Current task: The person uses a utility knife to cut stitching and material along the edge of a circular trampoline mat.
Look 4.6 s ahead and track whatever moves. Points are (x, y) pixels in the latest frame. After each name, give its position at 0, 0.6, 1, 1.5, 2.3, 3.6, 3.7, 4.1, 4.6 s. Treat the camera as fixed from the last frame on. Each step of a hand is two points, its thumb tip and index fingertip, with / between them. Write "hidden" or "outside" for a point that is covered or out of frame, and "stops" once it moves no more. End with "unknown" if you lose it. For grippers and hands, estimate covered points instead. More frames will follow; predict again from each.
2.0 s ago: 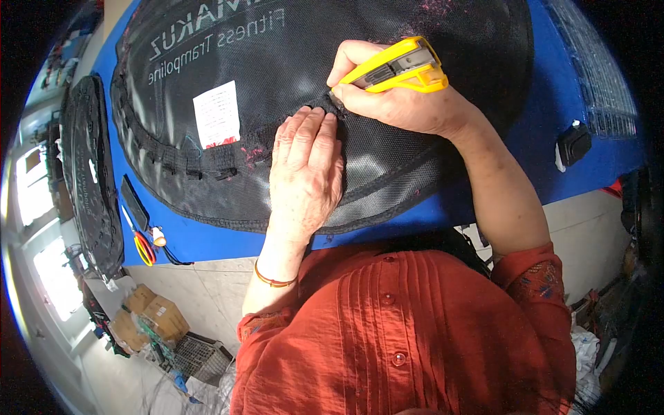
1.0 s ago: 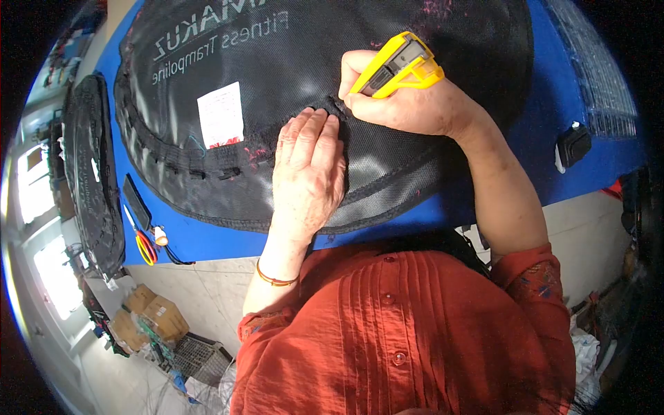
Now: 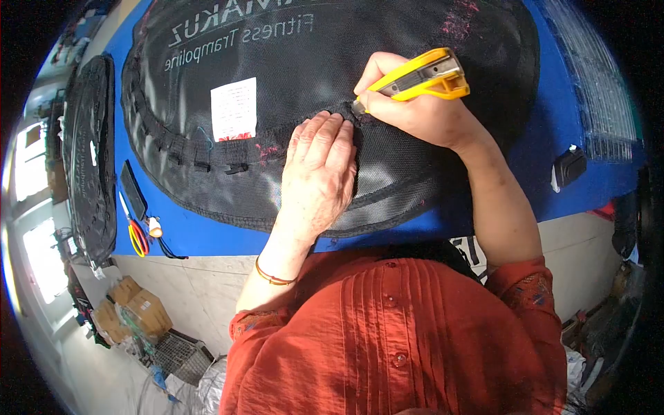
right hand: (363, 98)/(367, 91) (363, 87)/(367, 79) (357, 90)/(359, 82) (358, 89)/(364, 82) (358, 98)/(364, 89) (362, 101)/(367, 96) (364, 101)/(368, 97) (366, 102)/(369, 96) (372, 108)/(376, 102)

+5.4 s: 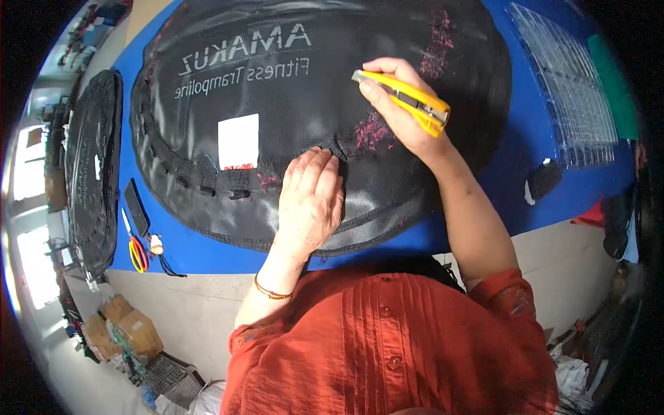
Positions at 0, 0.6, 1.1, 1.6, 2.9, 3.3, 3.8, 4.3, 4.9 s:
yellow utility knife: (406, 99) (405, 87) (404, 82) (402, 85) (399, 83) (401, 80) (399, 74) stops
left hand: (335, 180)/(337, 157) (348, 186)/(335, 153) (347, 197)/(339, 156) (340, 187)/(335, 166) (349, 175)/(344, 149) (346, 173)/(345, 149) (343, 165)/(344, 146) (337, 162)/(335, 151) (338, 162)/(333, 145)
right hand: (366, 88)/(370, 71) (367, 77)/(371, 65) (368, 78)/(372, 62) (366, 76)/(369, 64) (361, 81)/(360, 60) (362, 76)/(362, 60) stops

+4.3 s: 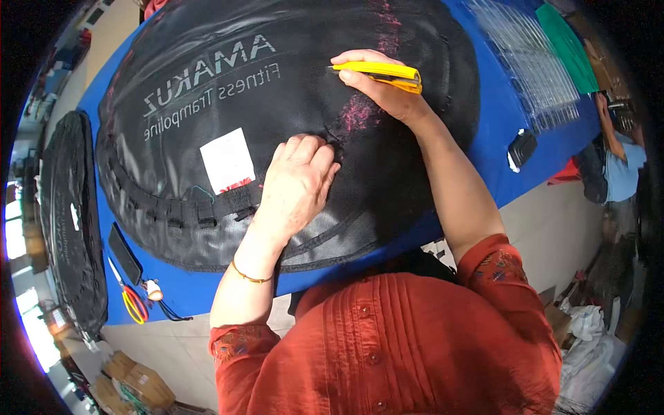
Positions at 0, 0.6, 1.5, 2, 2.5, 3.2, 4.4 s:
yellow utility knife: (379, 73) (378, 74) (379, 72) (379, 73) (379, 72) (396, 55) (392, 57)
left hand: (334, 167)/(331, 156) (335, 167)/(328, 151) (291, 138)/(266, 101) (275, 137)/(258, 102) (279, 141)/(250, 98) outside unknown
right hand: (345, 76)/(337, 62) (344, 75)/(339, 62) (345, 73)/(339, 53) (344, 74)/(337, 57) (346, 75)/(343, 51) (374, 46)/(361, 40) (373, 48)/(362, 40)

